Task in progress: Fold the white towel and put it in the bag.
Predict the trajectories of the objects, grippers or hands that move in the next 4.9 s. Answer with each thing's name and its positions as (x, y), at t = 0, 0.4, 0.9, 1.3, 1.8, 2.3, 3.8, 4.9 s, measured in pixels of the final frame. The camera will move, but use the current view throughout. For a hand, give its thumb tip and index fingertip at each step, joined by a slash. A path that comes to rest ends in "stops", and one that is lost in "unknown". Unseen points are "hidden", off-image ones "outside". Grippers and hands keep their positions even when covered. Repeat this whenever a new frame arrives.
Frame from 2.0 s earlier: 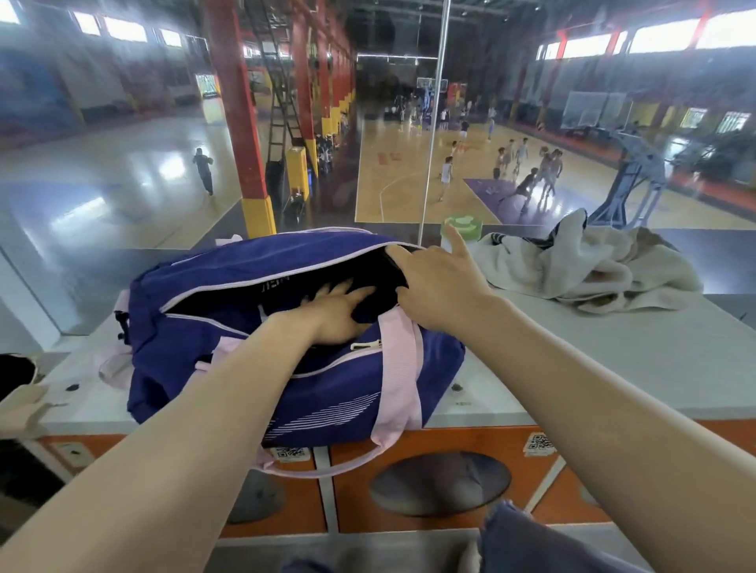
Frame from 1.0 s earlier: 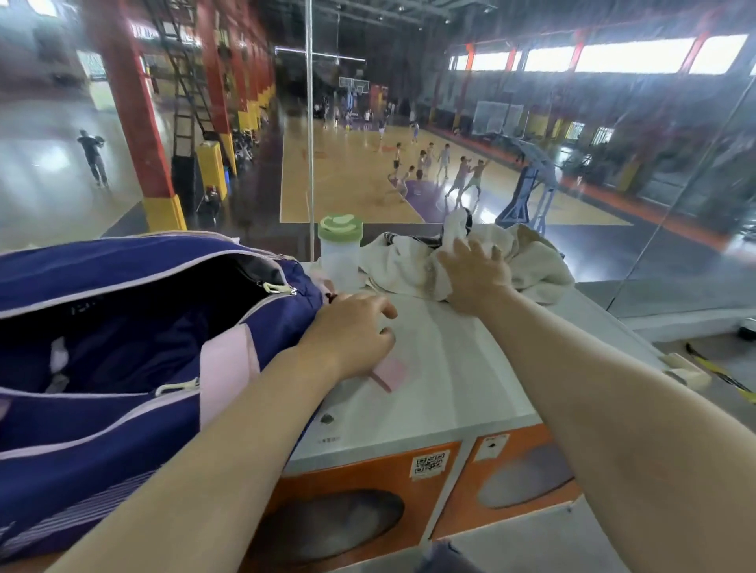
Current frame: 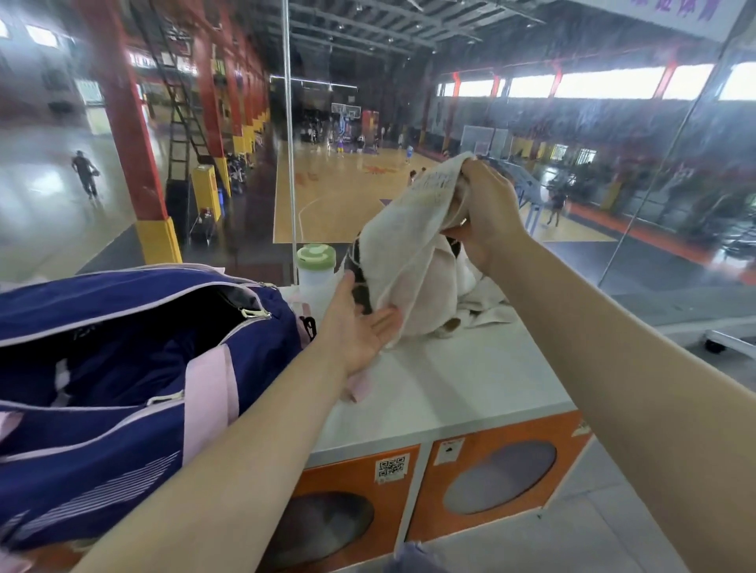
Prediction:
white towel with black stripe: (410, 254) (444, 266) (413, 280) (385, 363) (395, 367) (371, 368) (376, 381) (402, 396)
left hand: (363, 267)/(385, 292) (422, 315)/(397, 267) (334, 251)/(333, 247) (346, 355)/(351, 330) (352, 383)/(367, 355) (358, 322)/(353, 313) (322, 300)/(337, 291) (268, 278)/(279, 268)
right hand: (453, 176)/(452, 180) (461, 178)/(462, 178) (471, 171)/(458, 156) (385, 303)/(383, 287) (381, 401)/(400, 414) (387, 338)/(384, 345) (414, 356)/(420, 375) (509, 274)/(542, 282)

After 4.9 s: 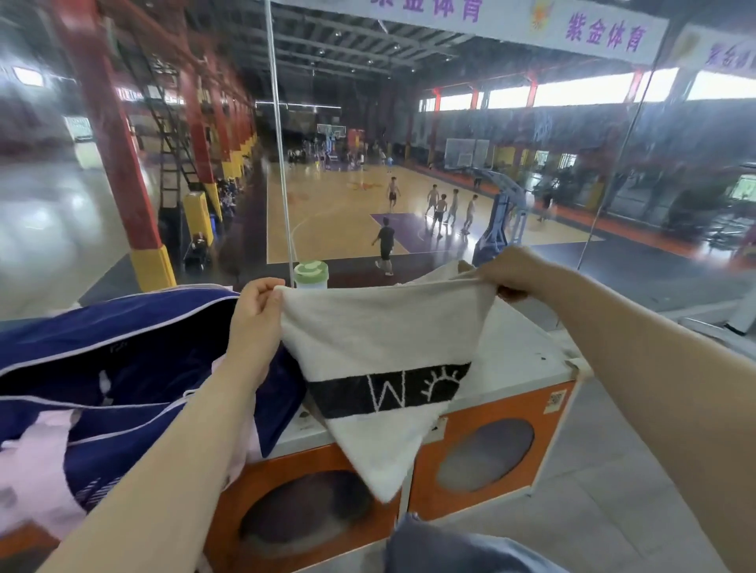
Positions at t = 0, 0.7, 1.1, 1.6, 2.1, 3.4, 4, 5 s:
white towel with black stripe: (384, 366) (416, 275) (405, 299) (408, 346) (403, 343) (419, 381) (442, 364) (378, 381)
left hand: (276, 289)/(284, 280) (256, 150)/(266, 147) (251, 153)/(258, 152) (300, 245)/(305, 240) (315, 261)/(316, 259) (414, 378)/(410, 354) (431, 355)/(420, 338) (348, 354)/(343, 368)
right hand: (472, 274)/(496, 278) (581, 127)/(557, 151) (561, 162)/(548, 165) (512, 241)/(512, 258) (489, 252)/(484, 266) (493, 392)/(491, 404) (472, 294)/(473, 298) (389, 352)/(384, 355)

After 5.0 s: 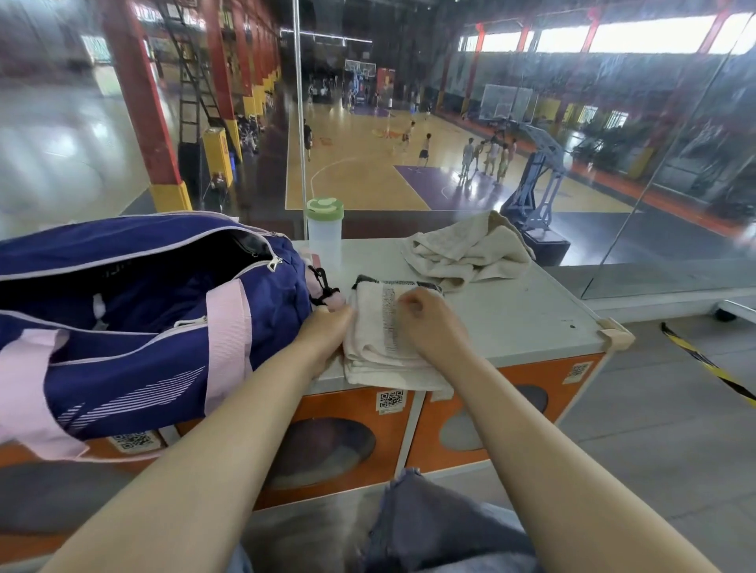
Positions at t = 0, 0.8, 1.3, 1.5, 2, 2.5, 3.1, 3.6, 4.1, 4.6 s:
white towel with black stripe: (387, 334) (388, 313) (190, 274) (135, 319) (120, 334) (125, 336) (92, 354) (82, 316) (120, 266) (119, 265)
blue duffel bag with pink straps: (144, 325) (144, 325) (144, 325) (144, 325) (144, 325) (144, 325) (185, 321) (175, 320) stops
left hand: (357, 302)/(350, 317) (364, 307)/(361, 309) (104, 245)/(83, 219) (41, 303)/(32, 279) (26, 329)/(15, 281) (23, 313)/(16, 277) outside/(20, 218) outside/(31, 208) (3, 215)/(40, 189) outside/(44, 200)
right hand: (402, 304)/(396, 307) (407, 285)/(412, 271) (223, 245)/(239, 230) (155, 285)/(200, 244) (16, 230)/(72, 268) (95, 268)/(105, 272) (99, 297)/(102, 286) (57, 247)/(50, 223) (30, 281)/(32, 250) outside/(13, 258)

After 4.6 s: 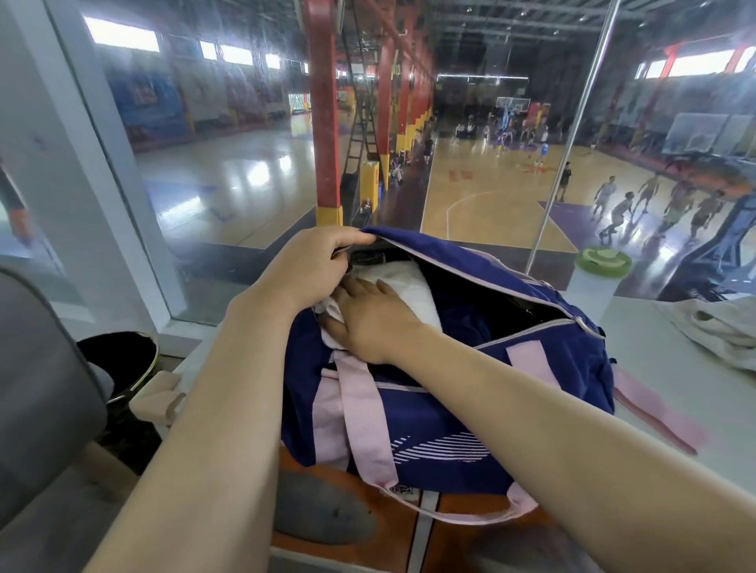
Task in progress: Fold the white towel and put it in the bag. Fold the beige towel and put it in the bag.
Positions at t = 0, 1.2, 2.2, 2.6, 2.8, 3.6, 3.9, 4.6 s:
white towel with black stripe: (399, 298) (399, 301) (388, 306) (360, 302) stops
beige towel: (715, 331) (715, 331) (715, 331) (715, 331) (715, 331) (738, 349) (700, 357) (612, 401)
blue duffel bag with pink straps: (446, 366) (429, 359) (440, 368) stops
left hand: (339, 253)/(374, 233) (409, 314)/(401, 273) (415, 310)/(402, 272) (491, 306)/(475, 278) (599, 321)/(583, 287) (678, 413)/(680, 373) (694, 390)/(663, 378) (649, 396)/(652, 369)
right hand: (323, 312)/(328, 280) (372, 376)/(385, 364) (497, 288)/(471, 291) (598, 300)/(577, 287) (685, 323)/(661, 311) outside (751, 393)/(745, 399) (723, 388)/(715, 390)

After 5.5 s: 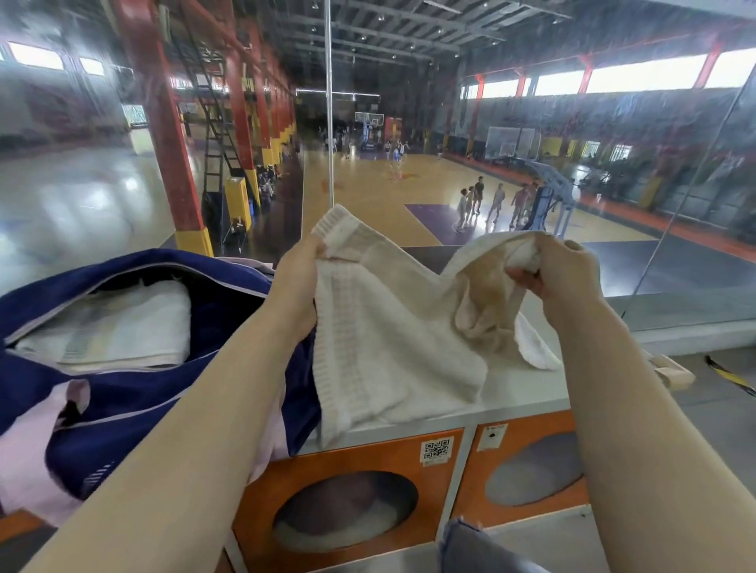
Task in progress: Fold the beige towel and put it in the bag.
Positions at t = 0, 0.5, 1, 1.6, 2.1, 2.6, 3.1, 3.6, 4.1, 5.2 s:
beige towel: (419, 325) (411, 342) (400, 335) (373, 358) (363, 352) (381, 351) (379, 351) (378, 352) (376, 362) (354, 334)
left hand: (331, 246)/(344, 246) (301, 236)/(298, 249) (236, 209)/(244, 217) (289, 234)/(298, 243) (320, 229)/(327, 236) (293, 219)/(289, 215) (322, 226)/(327, 226) (409, 281)/(414, 280) (420, 301)/(411, 293) (336, 217)/(326, 220)
right hand: (531, 239)/(531, 244) (563, 233)/(567, 239) (586, 243)/(583, 234) (472, 404)/(512, 432) (468, 359)/(464, 376) (503, 263)/(498, 234) (503, 257)/(505, 259) (414, 264)/(413, 271) (393, 292)/(394, 308) (406, 378)/(394, 365)

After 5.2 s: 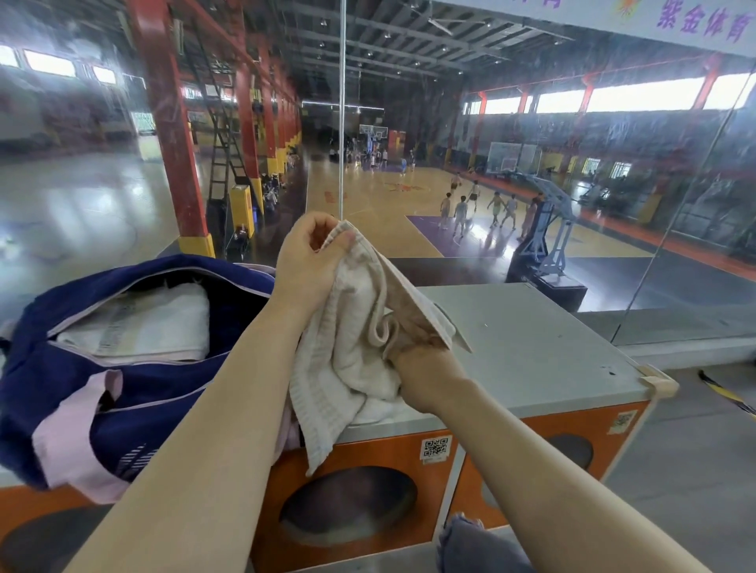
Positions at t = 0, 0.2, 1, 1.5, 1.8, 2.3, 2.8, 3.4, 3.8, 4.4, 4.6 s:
beige towel: (360, 337) (352, 339) (383, 335) (435, 280) (455, 286) (469, 326) (461, 336) (474, 364) (476, 366) (473, 363) (463, 362)
left hand: (351, 229)/(342, 231) (330, 227)/(324, 228) (285, 213)/(293, 216) (277, 109)/(283, 120) (318, 129)/(320, 148) (367, 208)/(368, 216) (376, 267)/(371, 273) (380, 365)/(375, 367) (390, 373)/(381, 375) (433, 370)/(426, 375) (434, 379)/(418, 354)
right hand: (409, 378)/(398, 366) (402, 369)/(390, 357) (521, 273)/(525, 291) (624, 122)/(627, 147) (647, 128)/(657, 137) (599, 199)/(595, 226) (574, 259)/(576, 273) (577, 386)/(581, 372) (574, 366)/(574, 371) (543, 332)/(538, 340) (550, 334)/(549, 326)

